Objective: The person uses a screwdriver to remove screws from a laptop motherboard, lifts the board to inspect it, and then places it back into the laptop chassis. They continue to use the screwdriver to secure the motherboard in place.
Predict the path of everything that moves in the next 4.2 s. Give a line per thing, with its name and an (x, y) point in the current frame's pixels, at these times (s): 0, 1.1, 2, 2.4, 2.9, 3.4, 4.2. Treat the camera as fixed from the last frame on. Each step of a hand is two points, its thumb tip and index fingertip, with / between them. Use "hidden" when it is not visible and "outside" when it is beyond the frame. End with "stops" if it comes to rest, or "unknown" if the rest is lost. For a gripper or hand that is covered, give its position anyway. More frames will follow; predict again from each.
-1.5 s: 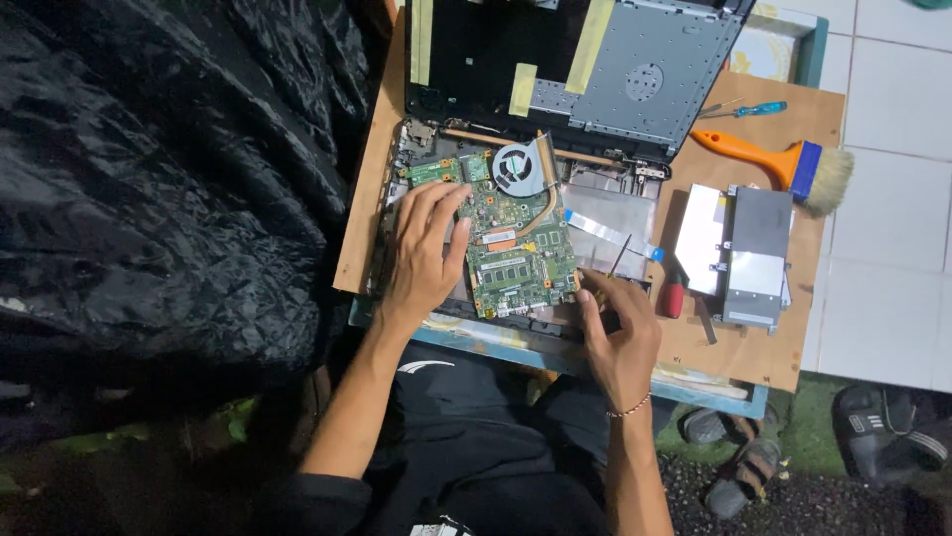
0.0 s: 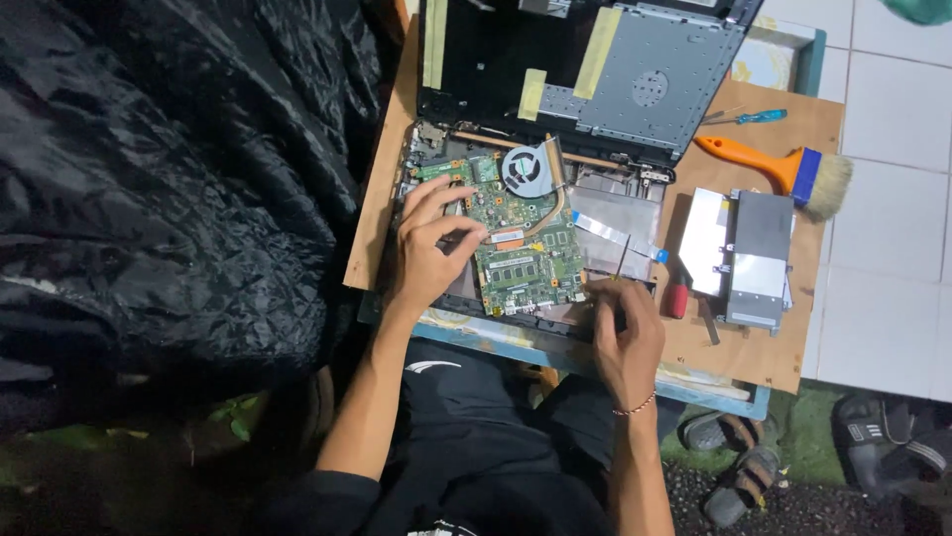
small yellow-handled screwdriver: (617, 275) (612, 273) (619, 274) (622, 271) (618, 276) (620, 271) (572, 261)
left hand: (487, 229)/(482, 229) (434, 191)/(419, 159) (511, 208)/(493, 152) (514, 214)/(488, 153) (513, 241)/(501, 235) (511, 237)/(506, 231) (502, 229)/(501, 229)
right hand: (603, 294)/(586, 286) (600, 296)/(594, 283) (603, 298)/(589, 285) (584, 297)/(588, 276) (573, 300)/(588, 275) (596, 295)/(590, 276) (555, 265)/(563, 252)

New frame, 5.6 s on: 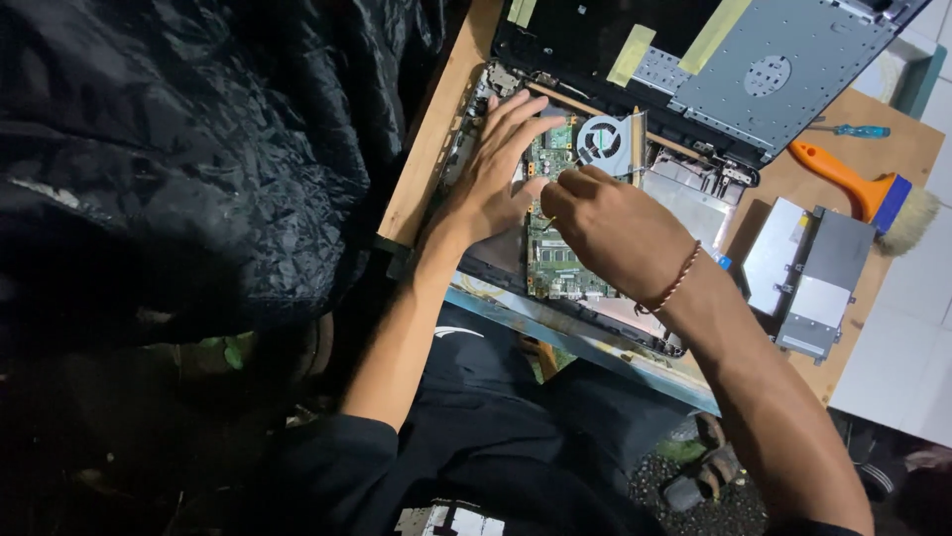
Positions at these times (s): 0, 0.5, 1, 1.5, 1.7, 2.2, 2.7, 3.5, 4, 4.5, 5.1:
small yellow-handled screwdriver: (552, 220) (546, 220) (559, 197) (550, 199) (549, 197) (547, 192) (709, 246) (719, 263) (715, 262) (712, 263) (669, 275)
left hand: (540, 180)/(566, 121) (538, 175)/(560, 126) (548, 174)/(557, 126) (546, 173)/(558, 124) (542, 170)/(556, 125) (537, 180)/(556, 127) (558, 170)/(562, 123) (545, 157)/(545, 103) (507, 156)/(528, 106) (510, 140)/(540, 106) (540, 158)/(556, 118)
right hand: (559, 215)/(558, 218) (558, 211)/(558, 216) (560, 190)/(567, 191) (579, 204)/(551, 193) (572, 195)/(546, 185) (559, 192)/(551, 182) (709, 256)/(728, 240) (723, 275)/(736, 246) (719, 275)/(732, 247) (716, 274)/(727, 247) (619, 286)/(657, 263)

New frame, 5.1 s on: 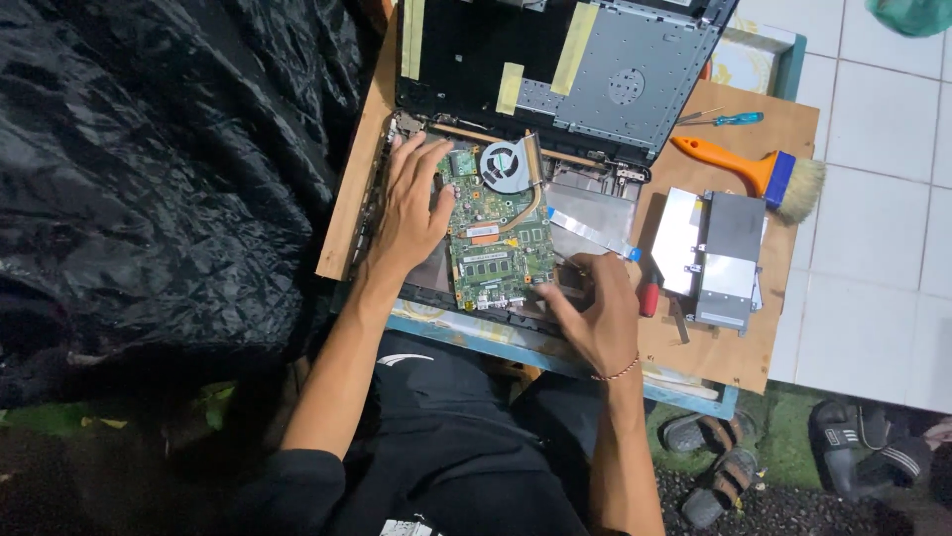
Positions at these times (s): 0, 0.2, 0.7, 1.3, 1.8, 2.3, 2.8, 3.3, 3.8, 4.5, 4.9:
green laptop motherboard with fan: (497, 228) (496, 229) (499, 229) (502, 224) (494, 231) (492, 233) (494, 232) (486, 229) (465, 200) (454, 128) (463, 166)
left hand: (448, 183)/(453, 147) (441, 178)/(450, 146) (441, 177)/(455, 152) (416, 166)/(420, 147) (423, 168)/(424, 172) (427, 165)/(421, 177) (435, 170)/(428, 176) (436, 185)/(416, 174) (407, 180)/(406, 162) (403, 166)/(389, 154) (416, 242)/(440, 239)
right hand: (537, 286)/(568, 261) (526, 314)/(569, 262) (535, 303)/(561, 263) (565, 283)/(583, 241) (563, 286)/(576, 243) (561, 285)/(572, 244) (559, 284)/(571, 244) (557, 283)/(569, 244) (570, 278)/(593, 231) (572, 276)/(590, 235) (570, 277)/(585, 238)

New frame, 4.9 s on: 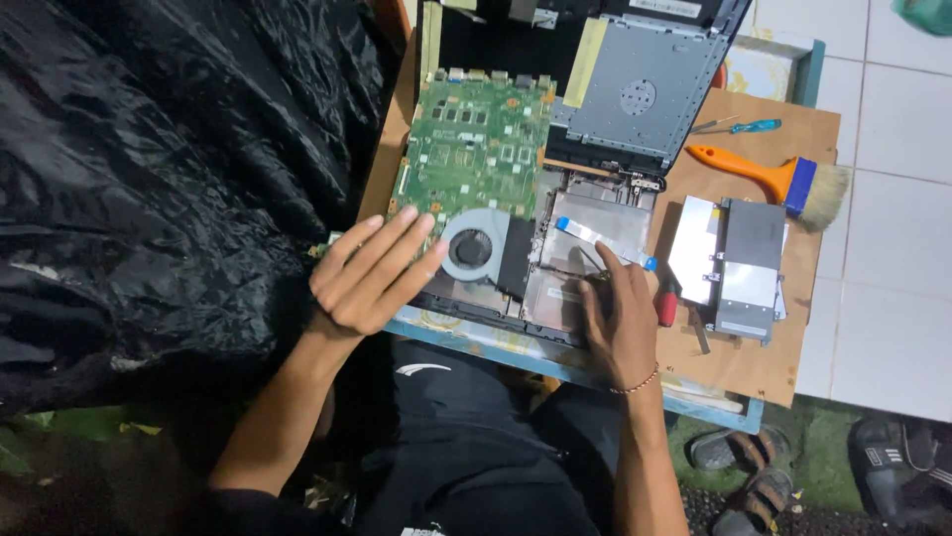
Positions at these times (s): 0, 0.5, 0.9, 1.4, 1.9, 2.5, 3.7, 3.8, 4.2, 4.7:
green laptop motherboard with fan: (473, 176) (476, 168) (427, 135) (476, 182) (472, 184) (472, 199) (476, 205) (475, 205) (477, 205) (473, 193)
left hand: (429, 248)/(452, 245) (429, 252)/(460, 245) (369, 180)/(356, 164) (405, 194)/(407, 180) (400, 183)/(401, 169) (398, 194)/(393, 177) (432, 252)/(397, 184) (424, 245)/(398, 182) (421, 225)/(388, 172) (434, 194)/(406, 154)

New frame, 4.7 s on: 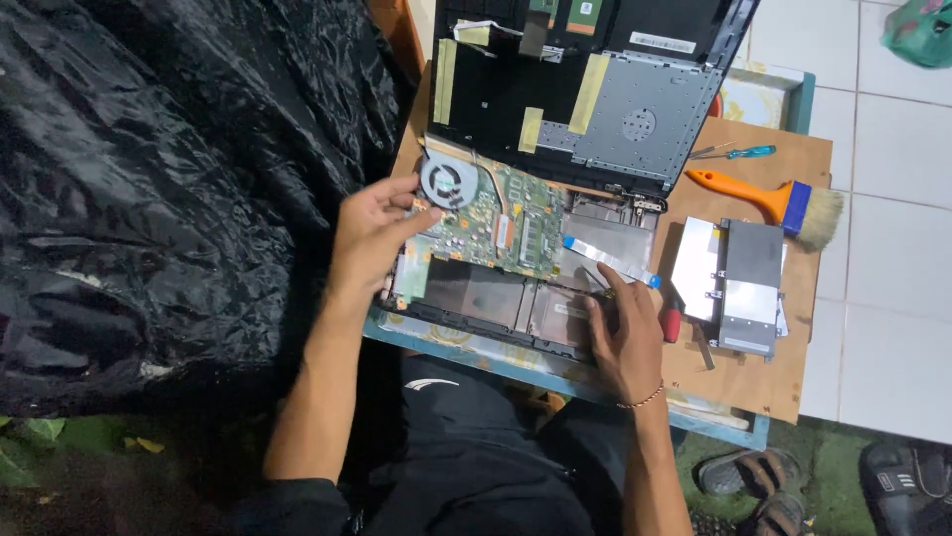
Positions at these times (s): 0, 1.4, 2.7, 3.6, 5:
green laptop motherboard with fan: (486, 214) (479, 215) (502, 235) (506, 236) (495, 225)
small yellow-handled screwdriver: (604, 289) (610, 289) (618, 252) (600, 235) (580, 233)
left hand: (450, 215)/(424, 178) (544, 218)/(539, 211) (569, 261)/(554, 236) (484, 282)/(453, 195) (466, 258)/(418, 213)
right hand: (590, 301)/(599, 266) (594, 302)/(602, 269) (595, 258)/(594, 253) (593, 253)/(587, 245) (574, 282)/(565, 232)

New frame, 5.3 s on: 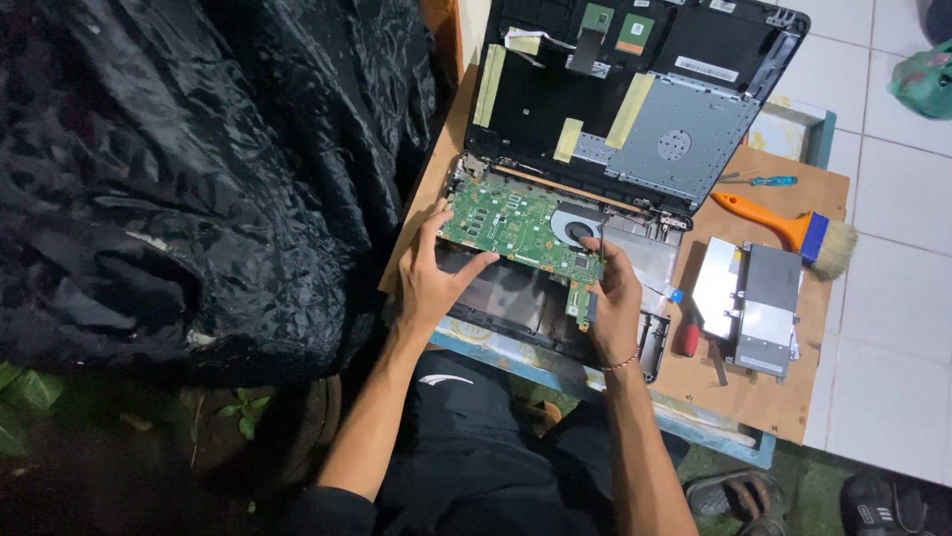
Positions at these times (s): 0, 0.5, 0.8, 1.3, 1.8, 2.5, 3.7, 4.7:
green laptop motherboard with fan: (522, 228) (523, 222) (522, 212) (526, 207) (527, 204) (534, 203) (538, 203) (529, 206)
small yellow-handled screwdriver: (602, 238) (602, 232) (607, 228) hidden hidden hidden (626, 233) (612, 227)
left hand: (497, 253)/(452, 211) (481, 233)/(448, 198) (440, 220)/(426, 183) (476, 230)/(464, 204) (467, 197)/(456, 186) (474, 196)/(448, 191) (488, 199)/(482, 198) (497, 223)/(480, 219)
right hand: (581, 266)/(589, 237) (564, 259)/(587, 227) (567, 248)/(589, 225) (581, 245)/(595, 215) (582, 241)/(595, 214) (585, 228)/(602, 211) (591, 240)/(607, 212) (569, 243)/(592, 220)

